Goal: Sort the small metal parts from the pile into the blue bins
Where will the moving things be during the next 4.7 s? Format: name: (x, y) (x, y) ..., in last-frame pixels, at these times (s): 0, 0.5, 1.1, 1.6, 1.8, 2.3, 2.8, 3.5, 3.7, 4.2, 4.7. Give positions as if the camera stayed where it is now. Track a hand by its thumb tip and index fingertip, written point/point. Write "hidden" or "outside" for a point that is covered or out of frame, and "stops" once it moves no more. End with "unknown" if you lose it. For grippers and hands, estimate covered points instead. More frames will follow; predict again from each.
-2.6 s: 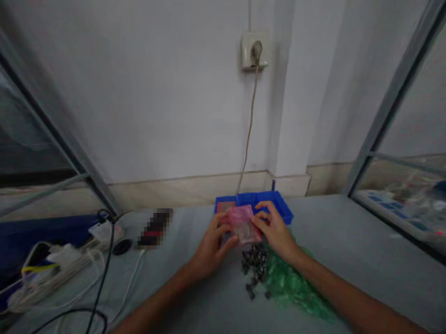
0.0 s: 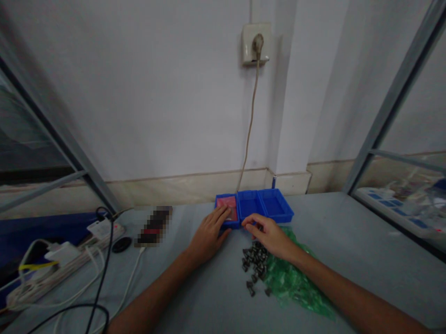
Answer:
small metal part: hidden hidden hidden hidden hidden (248, 222) (252, 215) (256, 214) (255, 215) (250, 219) (252, 212)
left hand: (230, 230)/(232, 210) (229, 230)/(233, 211) (230, 230)/(232, 211) (230, 229)/(232, 210) (230, 227)/(231, 208) (244, 257)/(245, 236) (244, 254)/(244, 246) (241, 248)/(239, 245) stops
right hand: (245, 225)/(243, 227) (243, 268)/(245, 255) (244, 249)/(247, 247) (244, 247)/(247, 247) (244, 247)/(247, 247) (247, 224)/(250, 225) (254, 218)/(247, 213) (256, 215)/(252, 214) (255, 216)/(251, 216) (250, 221)/(249, 216) (255, 212)/(249, 211)

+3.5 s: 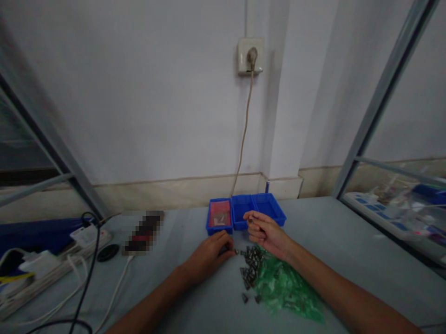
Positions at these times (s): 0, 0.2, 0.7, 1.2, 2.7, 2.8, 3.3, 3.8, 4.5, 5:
right hand: (250, 220)/(246, 219) (249, 220)/(244, 220) (243, 225)/(243, 221) (249, 217)/(243, 215) (248, 217)/(243, 216) (250, 214)/(244, 216) (251, 214)/(246, 212) (249, 217)/(248, 216) (253, 209)/(258, 225) (249, 215)/(252, 216)

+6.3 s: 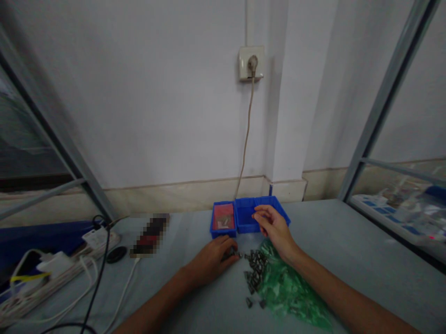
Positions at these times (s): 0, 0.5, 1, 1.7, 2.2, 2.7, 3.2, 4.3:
right hand: (256, 214)/(256, 210) (254, 218)/(256, 210) (255, 214)/(250, 218) (251, 218)/(252, 218) (258, 213)/(254, 214) stops

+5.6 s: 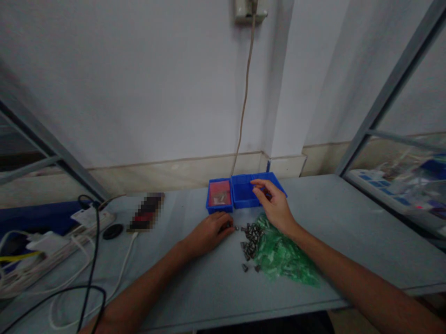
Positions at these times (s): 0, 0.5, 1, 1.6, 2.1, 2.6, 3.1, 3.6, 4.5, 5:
small metal part: hidden hidden hidden hidden (245, 201) (249, 193) (253, 187) (252, 189) (256, 187) (257, 186)
left hand: (234, 230)/(233, 229) (235, 230)/(233, 229) (233, 229)/(232, 229) (236, 230)/(238, 226) (236, 230)/(242, 227) (234, 230)/(235, 228) (230, 227)/(234, 227) (231, 227)/(234, 227) (224, 229)/(234, 223) (220, 228)/(229, 219)
right hand: (256, 189)/(252, 184) (255, 195)/(250, 195) (239, 227)/(241, 221) (241, 224)/(244, 222) (247, 203)/(245, 205) (251, 192)/(247, 193) (254, 189)/(252, 188) (254, 190)/(249, 188) (257, 186)/(255, 186) (259, 185)/(256, 188)

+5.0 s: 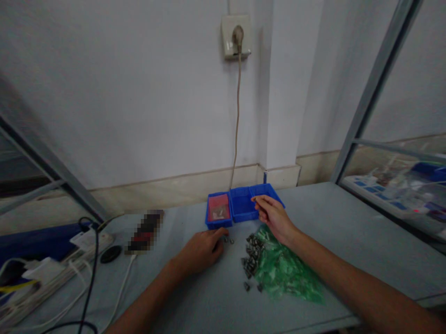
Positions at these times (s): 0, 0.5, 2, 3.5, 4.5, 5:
left hand: (221, 244)/(230, 234) (225, 236)/(230, 235) (220, 244)/(232, 238) (232, 244)/(232, 243) (232, 244)/(232, 243) (231, 243)/(226, 242)

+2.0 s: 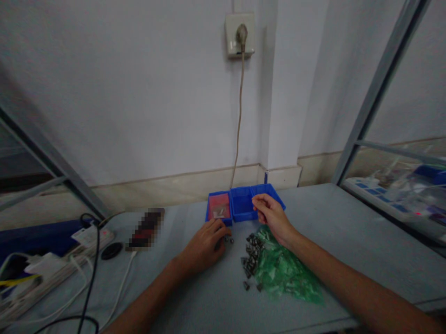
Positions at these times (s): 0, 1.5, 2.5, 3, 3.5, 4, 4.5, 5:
small metal part: (254, 199) (252, 203) (251, 201) (251, 201) (250, 203) (248, 204) (247, 207) (246, 207)
left hand: (220, 243)/(232, 237) (232, 243)/(232, 242) (232, 243)/(232, 242) (230, 242)/(226, 241) (230, 240)/(229, 239) (229, 240)/(225, 239) stops
right hand: (254, 200)/(254, 201) (253, 199)/(250, 205) (252, 200)/(250, 202) (252, 201)/(250, 201) (251, 204)/(250, 201) (249, 207)/(247, 201) (248, 208)/(245, 204) (247, 209)/(244, 205)

